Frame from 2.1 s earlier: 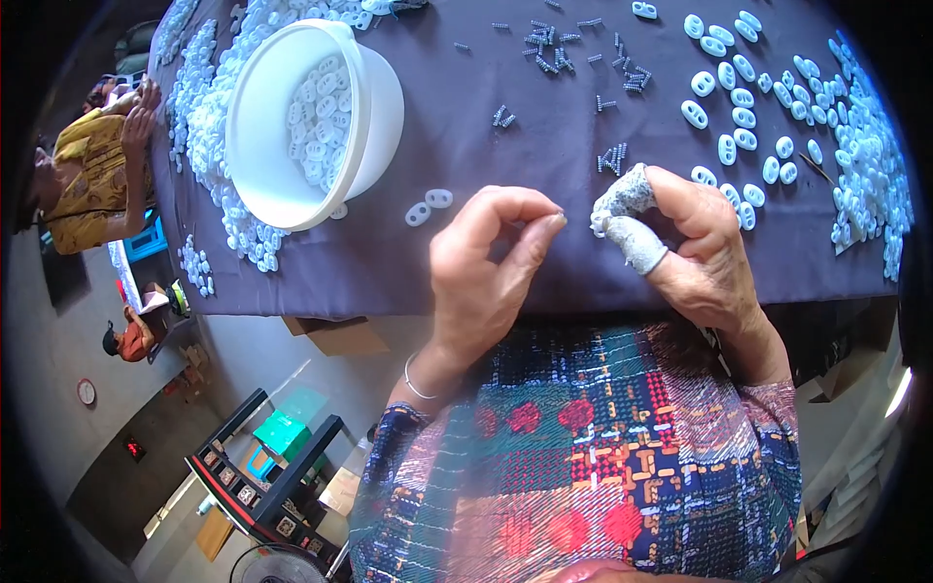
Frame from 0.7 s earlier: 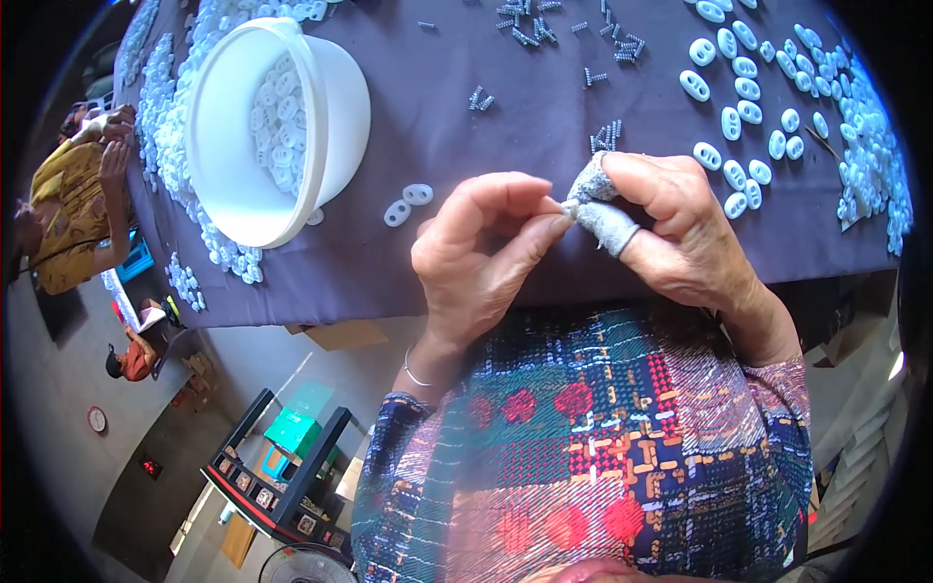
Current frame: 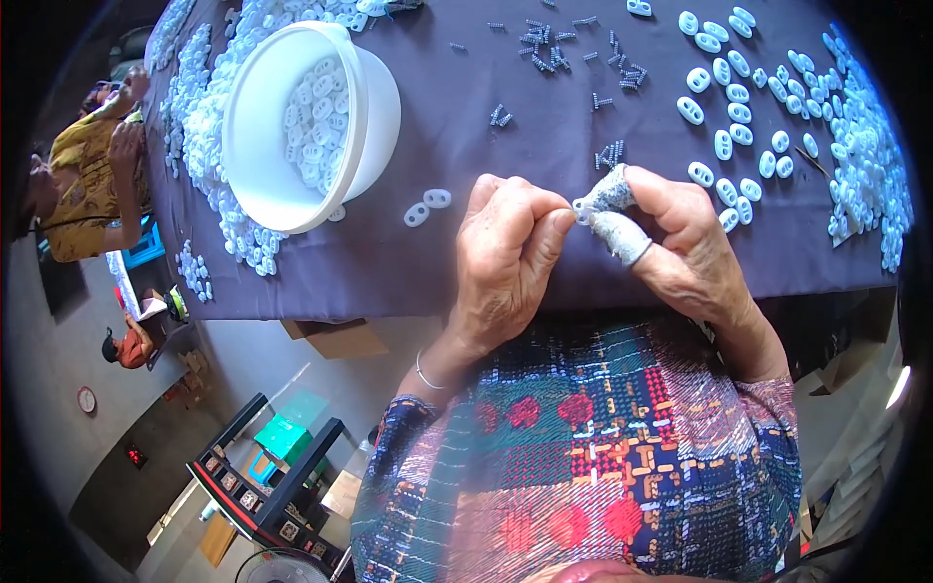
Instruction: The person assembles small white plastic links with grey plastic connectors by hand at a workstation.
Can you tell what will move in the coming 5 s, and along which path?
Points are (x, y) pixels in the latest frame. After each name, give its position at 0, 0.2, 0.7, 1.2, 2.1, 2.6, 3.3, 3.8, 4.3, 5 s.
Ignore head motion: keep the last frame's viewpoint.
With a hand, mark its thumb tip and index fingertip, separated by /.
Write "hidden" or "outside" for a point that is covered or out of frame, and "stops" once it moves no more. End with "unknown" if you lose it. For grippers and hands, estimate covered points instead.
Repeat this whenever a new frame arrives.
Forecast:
white oval two-hole plastic shell: (692, 111) (692, 111) (692, 111) (692, 111) (692, 111) (659, 137) (542, 185) (551, 197) (546, 221) (514, 201)
small white plastic insert: (582, 211) (579, 209) (578, 213) (585, 207) (749, 137) (732, 145) (689, 171) (642, 198) (591, 211) (597, 207)
small grey spring: hidden hidden hidden hidden hidden hidden hidden (628, 191) (575, 215) (583, 208)
left hand: (571, 217)/(562, 215) (571, 218)/(561, 215) (569, 218)/(559, 215) (581, 213)/(563, 213) (630, 135)/(620, 113) (660, 157)/(660, 134) (527, 220)/(504, 187) (552, 210)/(536, 186) (540, 222)/(535, 191) (505, 217)/(505, 194)
right hand: (602, 222)/(600, 217) (601, 222)/(601, 213) (602, 224)/(600, 215) (603, 222)/(603, 219) (776, 161)/(756, 133) (757, 178)/(748, 147) (708, 191)/(700, 167) (654, 213)/(652, 184) (611, 226)/(612, 211) (613, 221)/(614, 202)

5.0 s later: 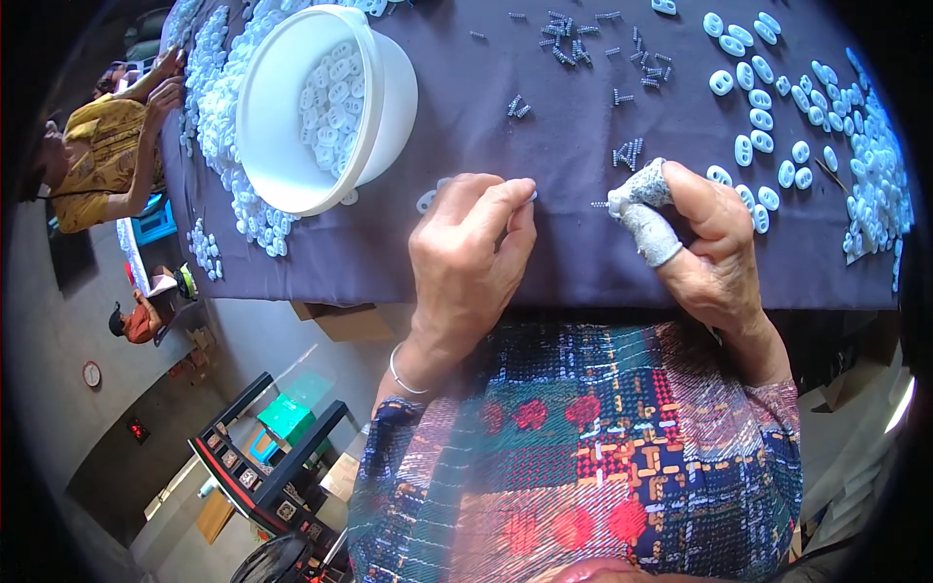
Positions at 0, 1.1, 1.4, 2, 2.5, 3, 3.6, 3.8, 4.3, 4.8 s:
white oval two-hole plastic shell: (531, 192) (566, 225) (566, 225) (568, 229) (574, 232) (574, 234) (574, 236) (574, 236) (573, 216) (582, 228)
small white plastic insert: (614, 204) (600, 216) (599, 219) (597, 223) (588, 229) (587, 232) (587, 236) (587, 236) (585, 217) hidden
small grey spring: (599, 204) (586, 219) (586, 222) (586, 228) hidden hidden hidden hidden hidden hidden
left hand: (521, 208)/(522, 184) (551, 219)/(555, 210) (553, 221)/(556, 212) (556, 226)/(557, 215) (563, 231)/(564, 219) (566, 237)/(564, 219) (568, 240)/(565, 222) (570, 239)/(566, 223) (561, 217)/(556, 204) (558, 223)/(561, 215)
right hand: (629, 219)/(631, 200) (619, 237)/(620, 216) (618, 235)/(619, 217) (620, 240)/(619, 227) (612, 252)/(615, 233) (612, 250)/(609, 234) (613, 246)/(623, 245) (613, 247)/(620, 246) (596, 240)/(600, 217) (591, 254)/(611, 224)

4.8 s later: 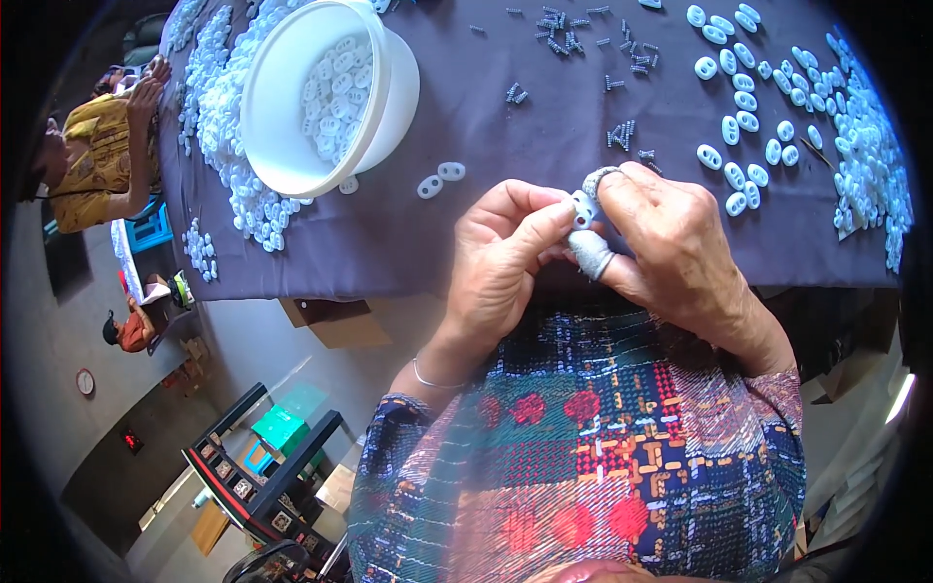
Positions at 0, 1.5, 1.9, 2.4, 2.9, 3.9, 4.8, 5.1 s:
white oval two-hole plastic shell: (580, 210) (574, 216) (574, 220) (569, 226) (300, 130) hidden hidden hidden
small white plastic insert: (764, 70) (764, 70) (764, 70) (764, 70) (764, 70) hidden hidden (667, 157)
left hand: (558, 204)/(560, 198) (571, 216)/(576, 217) (569, 220)/(576, 220) (546, 220)/(549, 221) (294, 130)/(296, 137) (553, 213)/(545, 208) (572, 229)/(565, 223) (581, 213)/(578, 207)
right hand: (590, 236)/(609, 205) (581, 246)/(600, 224) (582, 250)/(591, 219) (588, 244)/(584, 196) (613, 248)/(620, 225) (767, 80)/(775, 68) (727, 159)/(727, 126) (681, 180)/(678, 152)

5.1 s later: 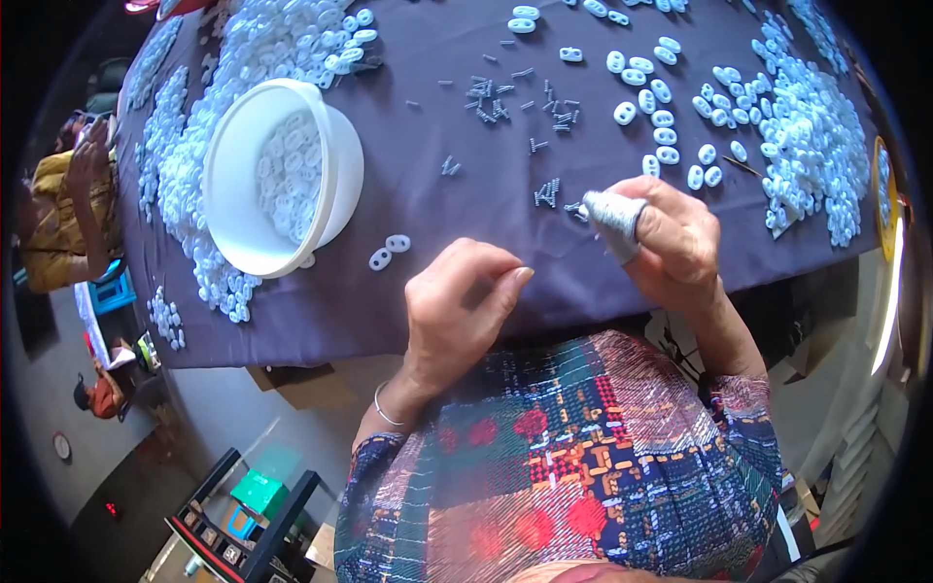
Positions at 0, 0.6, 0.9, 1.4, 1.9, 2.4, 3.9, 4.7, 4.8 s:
small white plastic insert: (586, 210) (533, 254) (543, 263) (590, 234) (591, 232) (565, 231) (530, 228) stops
small grey spring: hidden hidden hidden hidden (536, 204) (517, 229) stops
left hand: (515, 270)/(511, 266) (518, 250)/(522, 249) (535, 264)/(532, 259) (509, 221)/(505, 205) (517, 215)/(518, 200) (515, 235)/(510, 217) (506, 241)/(491, 224) (507, 236)/(498, 215) (505, 235)/(498, 214)
right hand: (604, 225)/(597, 204) (564, 257)/(551, 224) (557, 277)/(553, 260) (599, 240)/(601, 221) (598, 240)/(601, 222) (576, 237)/(571, 226) (548, 240)/(543, 227) (540, 228)/(535, 223) (539, 227)/(533, 223)

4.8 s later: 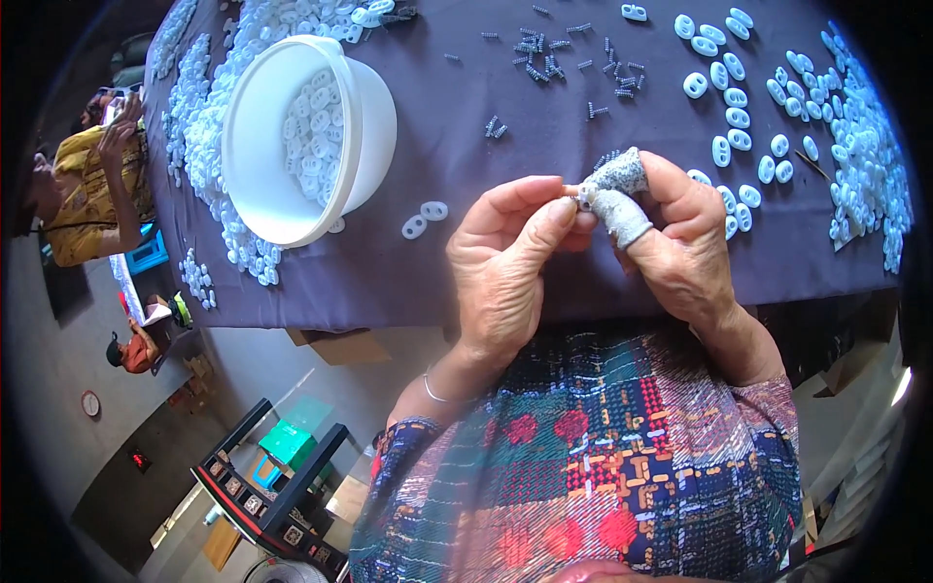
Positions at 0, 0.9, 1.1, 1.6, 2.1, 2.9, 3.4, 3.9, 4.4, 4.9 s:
small white plastic insert: hidden hidden hidden hidden hidden hidden hidden (669, 197) (629, 192) (627, 193)
left hand: (558, 206)/(552, 181) (554, 201)/(537, 173) (565, 211)/(544, 181) (559, 216)/(543, 176) (553, 207)/(538, 170) (535, 221)/(540, 198) (548, 225)/(544, 202) (555, 209)/(546, 192) (556, 214)/(549, 190) (560, 216)/(555, 196)
right hand: (597, 201)/(591, 195) (592, 206)/(594, 201) (601, 209)/(609, 204) (595, 214)/(593, 214) (595, 211)/(591, 211) (833, 103)/(834, 89) (778, 88)/(790, 75) (678, 170)/(663, 152) (636, 185)/(623, 159) (632, 198)/(618, 163)

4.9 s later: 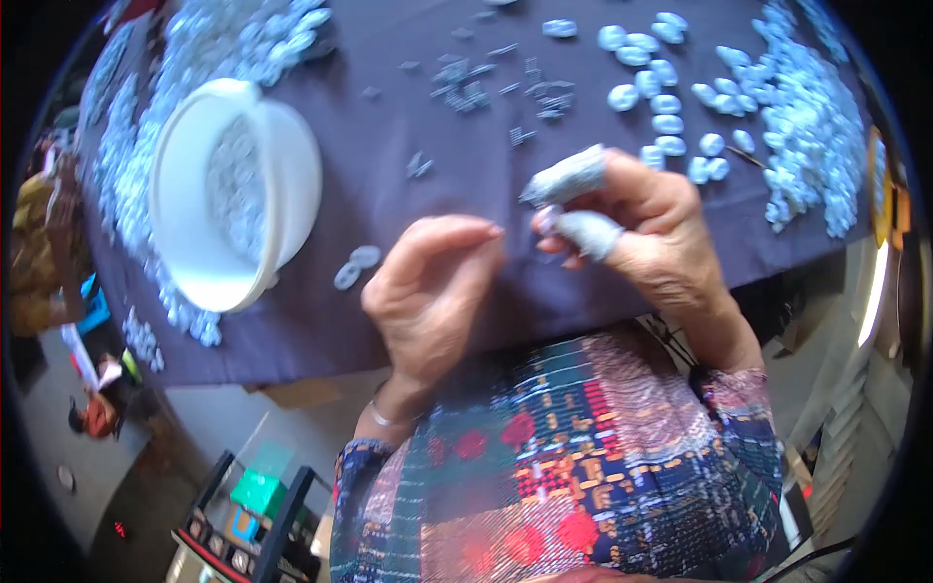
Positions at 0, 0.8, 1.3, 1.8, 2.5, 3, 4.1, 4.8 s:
left hand: (486, 250)/(479, 232) (462, 251)/(456, 238) (461, 253)/(455, 241) unknown
right hand: (556, 224)/(538, 192) (754, 128)/(750, 106) (739, 121)/(736, 103) (735, 119)/(734, 101) (722, 126)/(721, 103) (751, 103)/(748, 90) unknown

